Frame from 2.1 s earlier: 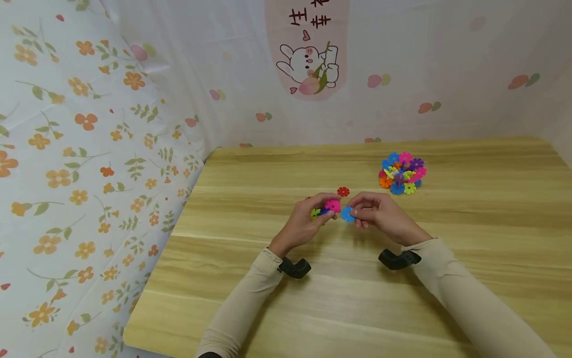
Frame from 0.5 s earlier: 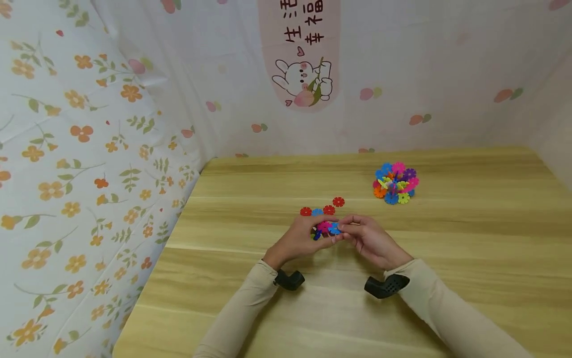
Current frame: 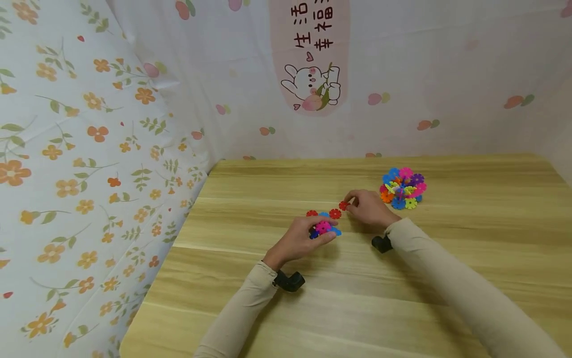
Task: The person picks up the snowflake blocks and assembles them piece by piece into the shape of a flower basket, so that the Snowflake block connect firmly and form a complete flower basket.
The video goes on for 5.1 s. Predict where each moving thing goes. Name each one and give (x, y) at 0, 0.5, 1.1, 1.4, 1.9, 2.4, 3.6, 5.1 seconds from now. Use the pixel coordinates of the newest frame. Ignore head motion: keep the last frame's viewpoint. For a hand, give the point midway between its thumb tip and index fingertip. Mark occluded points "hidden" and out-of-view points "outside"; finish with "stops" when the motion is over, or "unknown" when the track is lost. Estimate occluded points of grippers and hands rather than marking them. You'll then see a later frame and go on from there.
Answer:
red snowflake block: (344, 205) (349, 210) (350, 217) (350, 222) (347, 224) (347, 224) (349, 225) (344, 226)
right hand: (349, 208) (355, 210) (353, 218) (353, 222) (349, 228) (348, 228) (355, 223) (349, 226)

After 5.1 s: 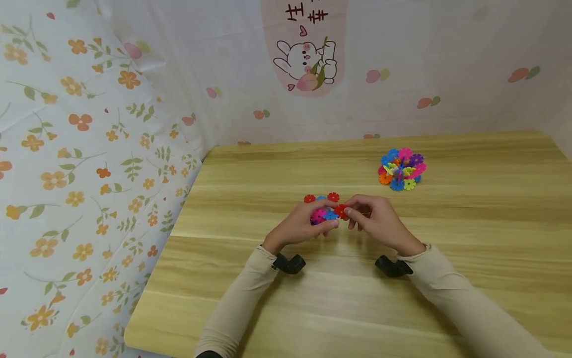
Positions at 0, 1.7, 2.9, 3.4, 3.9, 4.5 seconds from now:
red snowflake block: (341, 212) (362, 198) (341, 208) (335, 205) (333, 205) (338, 206)
red snowflake block: (333, 197) (333, 197) (333, 197) (333, 197) (340, 203) (348, 209)
left hand: (342, 217) (334, 214) (338, 211) (333, 210) (334, 208) (341, 208)
right hand: (347, 212) (364, 196) (346, 205) (345, 204) (336, 204) (352, 208)

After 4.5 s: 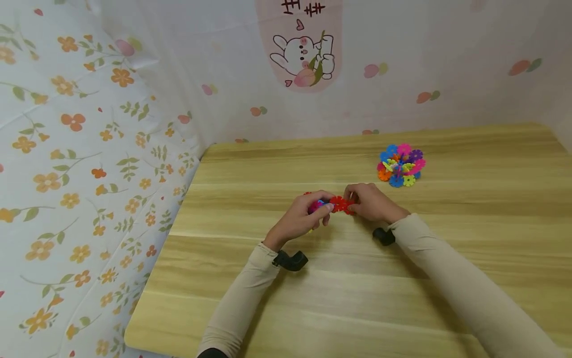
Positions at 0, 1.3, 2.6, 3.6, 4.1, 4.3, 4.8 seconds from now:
snowflake-block handle chain with yellow and pink end: (322, 206) (327, 206) (309, 198) (320, 200) (324, 207) stops
blue snowflake block: hidden hidden (307, 197) (314, 201) (316, 208) stops
red snowflake block: (337, 204) (338, 207) (320, 192) (325, 197) (329, 204) stops
red snowflake block: (348, 207) (347, 213) (330, 200) (339, 204) (341, 208) stops
purple snowflake block: hidden hidden (329, 208) (348, 211) stops
left hand: (340, 206) (341, 210) (323, 194) (338, 199) (342, 206) (344, 208) (348, 210)
right hand: (351, 206) (350, 210) (334, 209) (355, 210) stops

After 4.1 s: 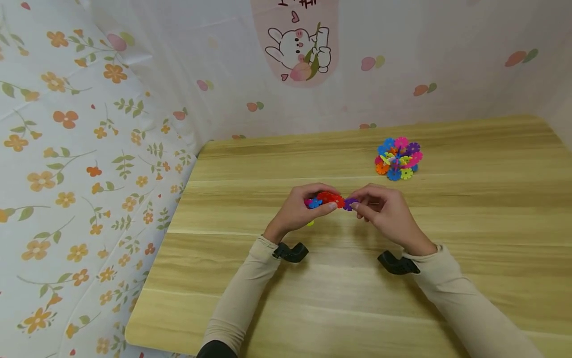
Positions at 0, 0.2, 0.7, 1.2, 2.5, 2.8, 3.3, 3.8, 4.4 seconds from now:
snowflake-block handle chain with yellow and pink end: (322, 201) (324, 201) (326, 202) (328, 202) (325, 199) (324, 200) (326, 202) (319, 199) (304, 186)
blue snowflake block: (315, 203) (315, 203) (317, 206) (323, 204) (319, 201) (319, 202) (318, 205) (310, 201) (295, 190)
red snowflake block: (327, 198) (328, 198) (329, 199) (332, 198) (330, 196) (330, 198) (328, 199) (322, 195) (305, 182)
red snowflake block: (339, 202) (339, 201) (340, 202) (343, 205) (341, 202) (340, 204) (339, 205) (331, 201) (316, 187)
purple snowflake block: (350, 204) (349, 204) (350, 204) (350, 210) (349, 208) (349, 210) (346, 210) (342, 208) (327, 190)
left hand: (341, 200) (342, 202) (346, 204) (336, 188) (328, 185) (327, 185) (332, 190) (334, 200) (318, 185)
right hand: (354, 203) (353, 204) (352, 205) (355, 210) (353, 206) (354, 206) (350, 208) (349, 210) (325, 191)

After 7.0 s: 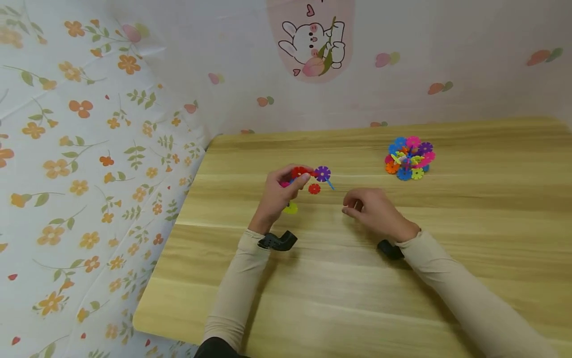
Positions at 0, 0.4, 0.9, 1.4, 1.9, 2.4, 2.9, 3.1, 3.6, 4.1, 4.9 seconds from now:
snowflake-block handle chain with yellow and pink end: (300, 176) (290, 175) (302, 177) (318, 178) (323, 183) (331, 183) (333, 179) (338, 172) stops
blue snowflake block: hidden hidden hidden (312, 183) (314, 185) (320, 184) (325, 180) (329, 174) (327, 171) stops
red snowflake block: (299, 172) (289, 171) (301, 173) (318, 176) (319, 178) (328, 179) (331, 173) (337, 167) stops
red snowflake block: (311, 172) (300, 171) (313, 173) (330, 179) (330, 183) (339, 183) (342, 174) stops
purple snowflake block: (323, 173) (313, 172) (324, 174) (341, 179) (341, 183) (349, 184) (351, 176) (357, 171) (350, 178) stops
blue snowflake block: (331, 184) (322, 182) (333, 184) (348, 189) (349, 192) (354, 194) (357, 186) (361, 181) (350, 187) (349, 181) (349, 181)
red snowflake block: (315, 188) (322, 191) (332, 195) (354, 199) (357, 200) (360, 201) (360, 196) (364, 191) (350, 196) (350, 187) (350, 187)
left hand: (314, 174) (304, 170) (316, 173) (327, 178) (329, 184) (334, 185) (326, 176) (325, 195) (323, 194) (317, 184) (391, 150)
right hand: (344, 208) (317, 189) (333, 200) (355, 201) (357, 204) (360, 205) (365, 194) (368, 188) (359, 192) (365, 183) (429, 141)

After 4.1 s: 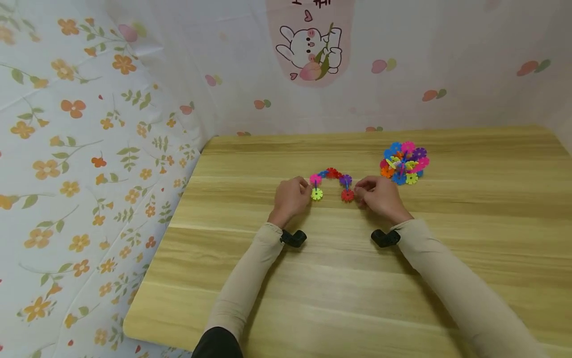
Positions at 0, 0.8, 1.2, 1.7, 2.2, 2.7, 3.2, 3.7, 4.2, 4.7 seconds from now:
multicolored snowflake-block basket body: (404, 163) (404, 164) (403, 166) (385, 195) (350, 216) (345, 218) stops
left hand: (313, 187) (387, 155) (387, 160) (369, 185) (337, 205) (329, 207) (329, 211) (329, 211) (305, 194) (318, 192)
right hand: (361, 187) (423, 147) (423, 151) (411, 189) (373, 222) (369, 219) (370, 213) (371, 211) (369, 183) (352, 187)

